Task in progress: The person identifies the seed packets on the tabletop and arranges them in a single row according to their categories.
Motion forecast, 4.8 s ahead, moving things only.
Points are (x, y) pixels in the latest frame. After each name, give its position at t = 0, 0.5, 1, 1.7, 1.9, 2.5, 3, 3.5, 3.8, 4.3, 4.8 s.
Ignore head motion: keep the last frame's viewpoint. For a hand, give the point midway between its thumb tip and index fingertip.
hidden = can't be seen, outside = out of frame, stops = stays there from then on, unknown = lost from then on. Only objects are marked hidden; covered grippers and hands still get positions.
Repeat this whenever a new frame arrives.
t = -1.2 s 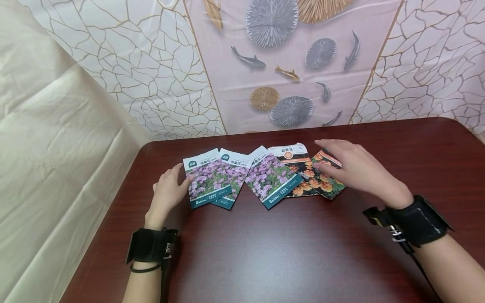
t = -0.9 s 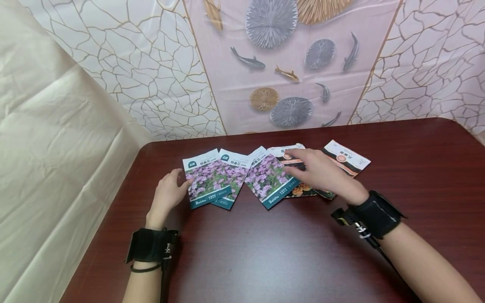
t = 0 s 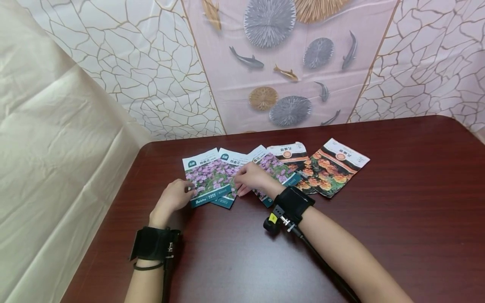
purple flower seed packet: (206, 177) (207, 177) (207, 174) (206, 160) (207, 161) (203, 160) (193, 160) (176, 166) (173, 173) (171, 181) (163, 182)
left hand: (201, 188) (203, 192) (198, 185) (198, 174) (197, 174) (193, 172) (182, 171) (165, 175) (162, 179) (156, 188) (146, 192)
right hand: (238, 182) (230, 187) (232, 185) (236, 177) (236, 179) (238, 178) (252, 172) (253, 182) (242, 198) (234, 215) (236, 217)

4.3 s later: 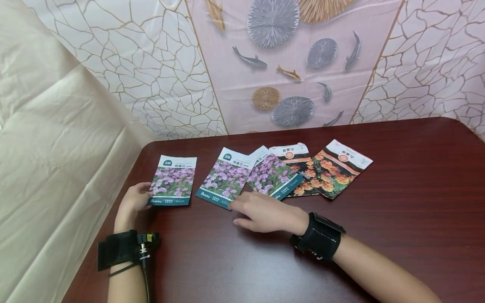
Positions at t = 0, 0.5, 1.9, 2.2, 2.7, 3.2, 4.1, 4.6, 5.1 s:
left hand: (158, 188) (148, 191) (202, 181) (212, 186) (215, 190) unknown
right hand: (236, 215) (237, 217) (250, 184) (251, 187) (250, 187) (248, 185) (242, 184) stops

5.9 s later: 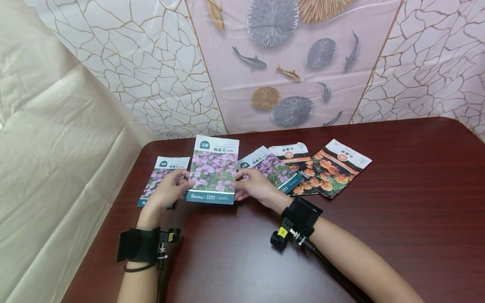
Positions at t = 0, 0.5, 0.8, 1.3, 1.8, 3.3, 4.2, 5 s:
purple flower seed packet: (214, 169) (204, 173) (205, 178) stops
left hand: (198, 179) (191, 181) (192, 182) (191, 185) (191, 182) (214, 188) (256, 198) (259, 207)
right hand: (237, 182) (236, 184) (231, 192) (226, 204) (228, 206) (247, 188) (296, 165) (303, 178)

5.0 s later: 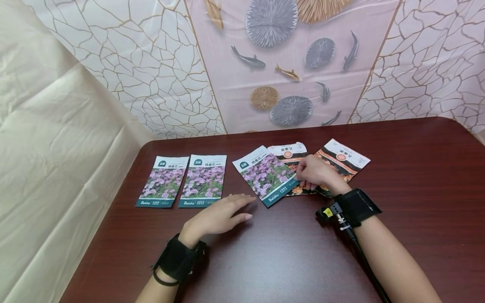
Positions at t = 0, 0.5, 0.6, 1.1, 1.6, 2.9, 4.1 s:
purple flower seed packet: (267, 175) (265, 171) (264, 169) (251, 164) (246, 165) (249, 178) (247, 179)
left hand: (258, 206) (254, 202) (252, 200) (243, 187) (237, 183) (233, 189) (247, 203)
right hand: (302, 177) (299, 172) (299, 170) (288, 169) (281, 180) (275, 196) (271, 194)

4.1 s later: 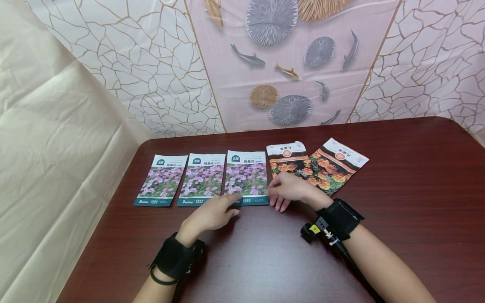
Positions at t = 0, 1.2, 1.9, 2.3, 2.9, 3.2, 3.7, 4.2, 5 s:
left hand: (247, 202) (254, 206) (268, 210) (273, 210) (284, 213) unknown
right hand: (270, 194) (285, 172) (291, 188) (290, 198) (288, 206) (288, 207) (315, 175) (348, 173) (355, 184)

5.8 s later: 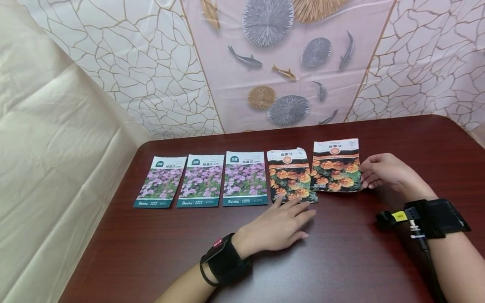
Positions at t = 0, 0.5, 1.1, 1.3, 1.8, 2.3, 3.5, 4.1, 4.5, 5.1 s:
left hand: (315, 222) (328, 219) (342, 219) unknown
right hand: (361, 170) (368, 171) (369, 172) (368, 173) (367, 178) (366, 180) (366, 180) (368, 182) (366, 182) (365, 173)

